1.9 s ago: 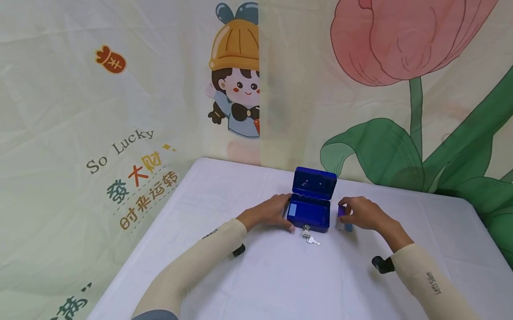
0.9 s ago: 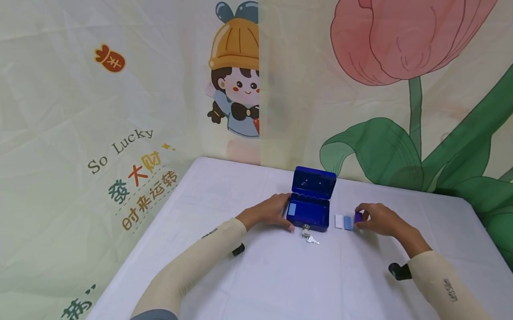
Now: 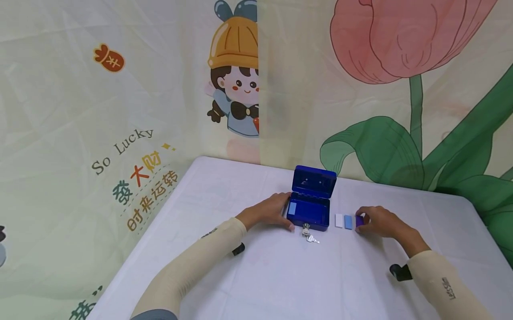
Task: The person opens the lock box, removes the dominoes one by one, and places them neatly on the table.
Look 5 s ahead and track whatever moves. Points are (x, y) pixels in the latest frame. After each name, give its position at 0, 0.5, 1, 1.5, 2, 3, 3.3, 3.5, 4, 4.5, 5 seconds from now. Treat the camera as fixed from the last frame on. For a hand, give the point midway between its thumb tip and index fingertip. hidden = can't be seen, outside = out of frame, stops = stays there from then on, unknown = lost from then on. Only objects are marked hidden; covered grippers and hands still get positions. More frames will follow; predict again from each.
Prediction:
right hand: (341, 224) (341, 223) (341, 224) (341, 224) (338, 218) (294, 207) (286, 208) (284, 208) (279, 208) stops

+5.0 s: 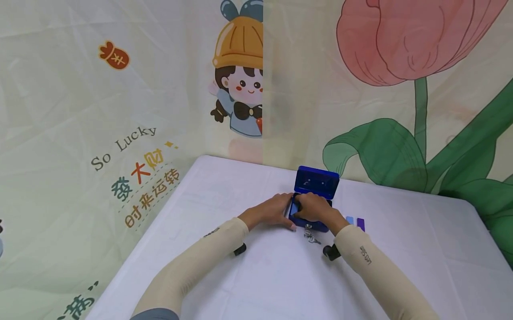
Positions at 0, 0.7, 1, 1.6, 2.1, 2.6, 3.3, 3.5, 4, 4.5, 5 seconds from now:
light blue domino: (294, 209) (301, 210) (303, 211) (306, 211) (310, 212) (318, 211) (335, 212) (343, 213) (355, 215) (366, 219) (370, 226)
right hand: (279, 209) (286, 210) (287, 211) (291, 212) (294, 212) (302, 211) (320, 213) (326, 213) (338, 217) (349, 222) (354, 227)

